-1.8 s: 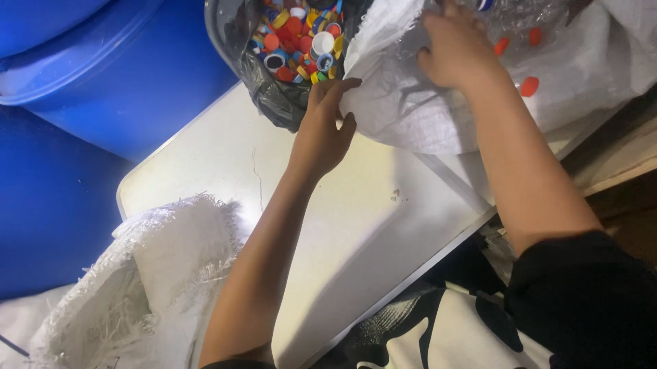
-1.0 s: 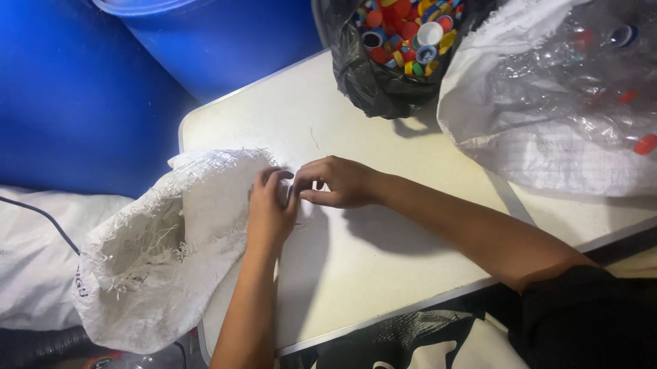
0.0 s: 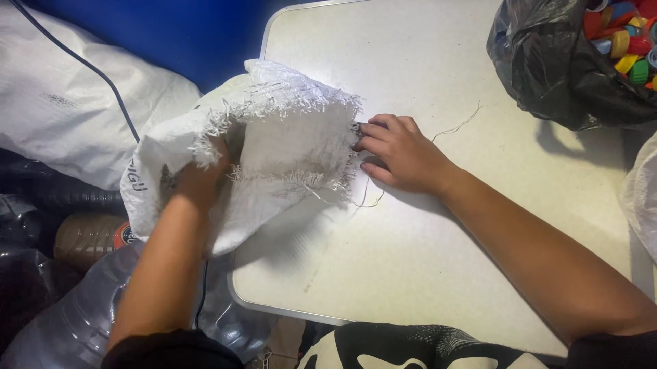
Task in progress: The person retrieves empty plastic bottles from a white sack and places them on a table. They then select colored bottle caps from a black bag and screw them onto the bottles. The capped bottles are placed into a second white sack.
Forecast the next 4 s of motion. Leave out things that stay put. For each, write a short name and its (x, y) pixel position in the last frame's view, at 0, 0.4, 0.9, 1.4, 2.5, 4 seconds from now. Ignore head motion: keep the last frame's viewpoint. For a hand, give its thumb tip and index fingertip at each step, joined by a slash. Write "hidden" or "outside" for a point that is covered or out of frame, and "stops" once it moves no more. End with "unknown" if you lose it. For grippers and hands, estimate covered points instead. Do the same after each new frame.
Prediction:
crumpled clear plastic bottle with blue neck ring: hidden hidden hidden (317, 145) (394, 84) (419, 165)
left hand: (230, 140)/(226, 131) (254, 124)/(249, 118) (235, 134)/(229, 135) (305, 166)/(305, 135) (373, 101)/(395, 93) (404, 120)/(403, 125)
right hand: (366, 169)/(360, 148) (367, 171)/(359, 153) (365, 172)/(357, 154) (358, 166)/(360, 156) (410, 112)/(411, 115) (426, 130)/(433, 141)

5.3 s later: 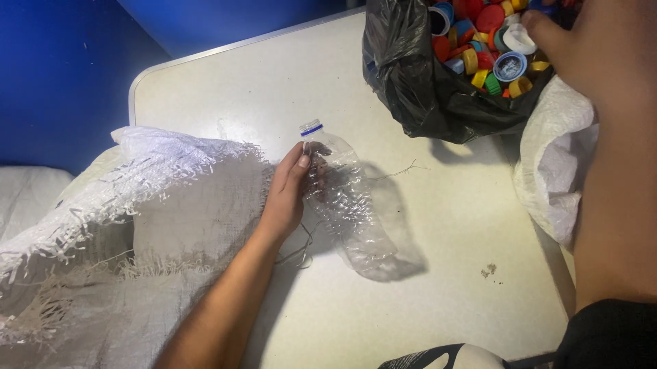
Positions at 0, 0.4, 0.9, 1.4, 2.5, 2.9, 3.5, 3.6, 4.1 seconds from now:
crumpled clear plastic bottle with blue neck ring: (347, 203) (348, 201) (346, 206) (335, 240) (327, 251) (317, 252) (325, 250) stops
blue bottle cap: hidden hidden hidden (363, 141) (357, 177) (350, 183) stops
left hand: (307, 156)/(327, 153) (307, 156)/(326, 155) (306, 160)/(323, 157) (330, 186)/(330, 194) (335, 199)/(346, 186) (335, 196)/(348, 198) (332, 198)/(350, 187) (331, 189)/(351, 186) (336, 196)/(345, 200)
right hand: (536, 21)/(553, 4) (550, 24)/(547, 19) (521, 35)/(522, 23) (380, 153)/(360, 125) (371, 185)/(346, 161) (360, 196)/(351, 175) stops

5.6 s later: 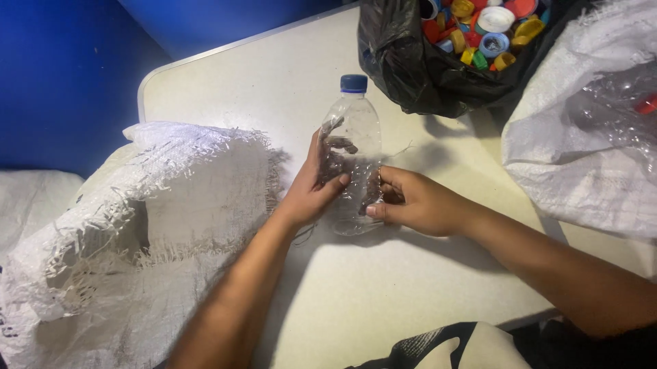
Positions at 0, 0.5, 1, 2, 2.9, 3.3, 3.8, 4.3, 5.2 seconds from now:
crumpled clear plastic bottle with blue neck ring: (352, 159) (614, 132) outside hidden hidden hidden hidden hidden hidden
left hand: (350, 181)/(337, 120) (372, 191)/(375, 170) (511, 176)/(544, 141) (494, 159)/(534, 114) (213, 272)/(179, 244) (215, 284)/(201, 251) (160, 204)/(157, 199) (143, 223)/(135, 221) (128, 256)/(114, 214)
right hand: (370, 216)/(359, 192) (593, 195)/(594, 186) outside (605, 82)/(636, 46) (310, 265)/(294, 248) (233, 265)/(201, 236) (238, 280)/(201, 254) (246, 264)/(214, 239) (234, 235)/(219, 210)

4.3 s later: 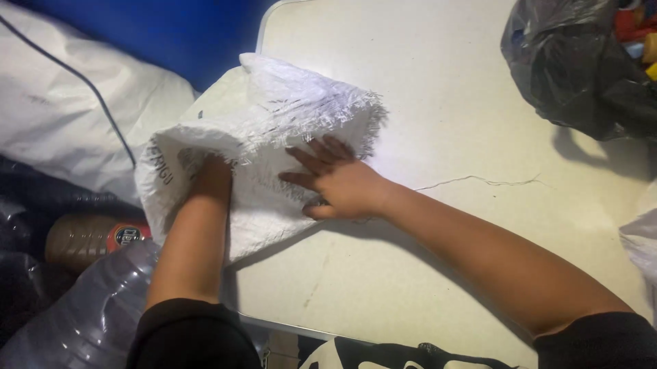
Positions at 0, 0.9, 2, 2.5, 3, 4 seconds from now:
small clear plastic bottle with yellow neck ring: hidden (193, 139) (458, 99) (454, 92) (453, 99) (457, 92)
left hand: (219, 141)/(213, 136) (209, 172)/(205, 125) (439, 140)/(441, 112) (439, 138)/(441, 109) (444, 135)/(442, 106) (445, 134)/(439, 86)
right hand: (302, 217)/(280, 181) (301, 184)/(294, 154) (467, 137)/(479, 114) (462, 139)/(475, 110) (467, 136)/(479, 100) outside

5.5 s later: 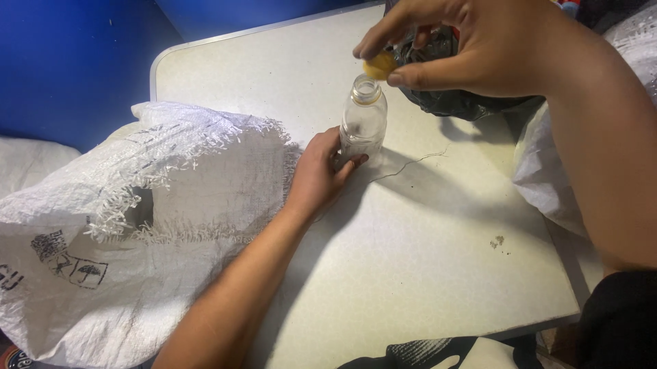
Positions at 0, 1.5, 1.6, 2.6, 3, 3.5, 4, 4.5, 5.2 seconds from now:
small clear plastic bottle with yellow neck ring: (363, 125) (365, 132) (367, 131) (366, 139) (370, 127) (379, 129) (361, 129) (503, 76) outside
yellow bottle cap: (379, 66) (373, 91) (375, 89) (373, 92) (374, 86) (390, 92) (362, 88) hidden hidden
left hand: (363, 160)/(354, 133) (366, 162)/(357, 134) (366, 161)/(357, 135) (366, 162)/(359, 142) (364, 162)/(359, 136) (361, 153)/(355, 125) (361, 166)/(354, 127) (369, 161)/(351, 102) (443, 201)/(463, 188)
right hand: (391, 82)/(371, 46) (372, 117)/(346, 91) (370, 118)/(345, 91) (355, 123)/(374, 67) (379, 153)/(371, 114) (382, 159)/(375, 116) (370, 163)/(371, 131) (504, 129)/(514, 82) (624, 177)/outside

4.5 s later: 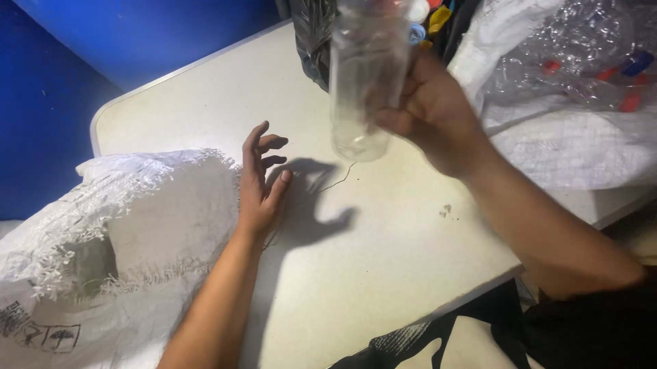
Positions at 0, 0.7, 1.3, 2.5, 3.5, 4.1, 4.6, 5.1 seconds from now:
small clear plastic bottle with yellow neck ring: (368, 72) (579, 68) (594, 46) hidden hidden hidden hidden hidden
left hand: (293, 172)/(264, 123) (373, 190)/(386, 174) (476, 139)/(486, 115) (476, 139)/(496, 117) (257, 245)/(259, 225) (227, 251)/(215, 230) (188, 253)/(182, 239) (146, 287)/(143, 300)
right hand: (384, 117)/(381, 74) (526, 128)/(554, 78) (503, 124)/(514, 67) (560, 38)/(584, 16) (286, 224)/(273, 216) (262, 243)/(238, 228) (257, 251)/(233, 228) (256, 255)/(228, 230)

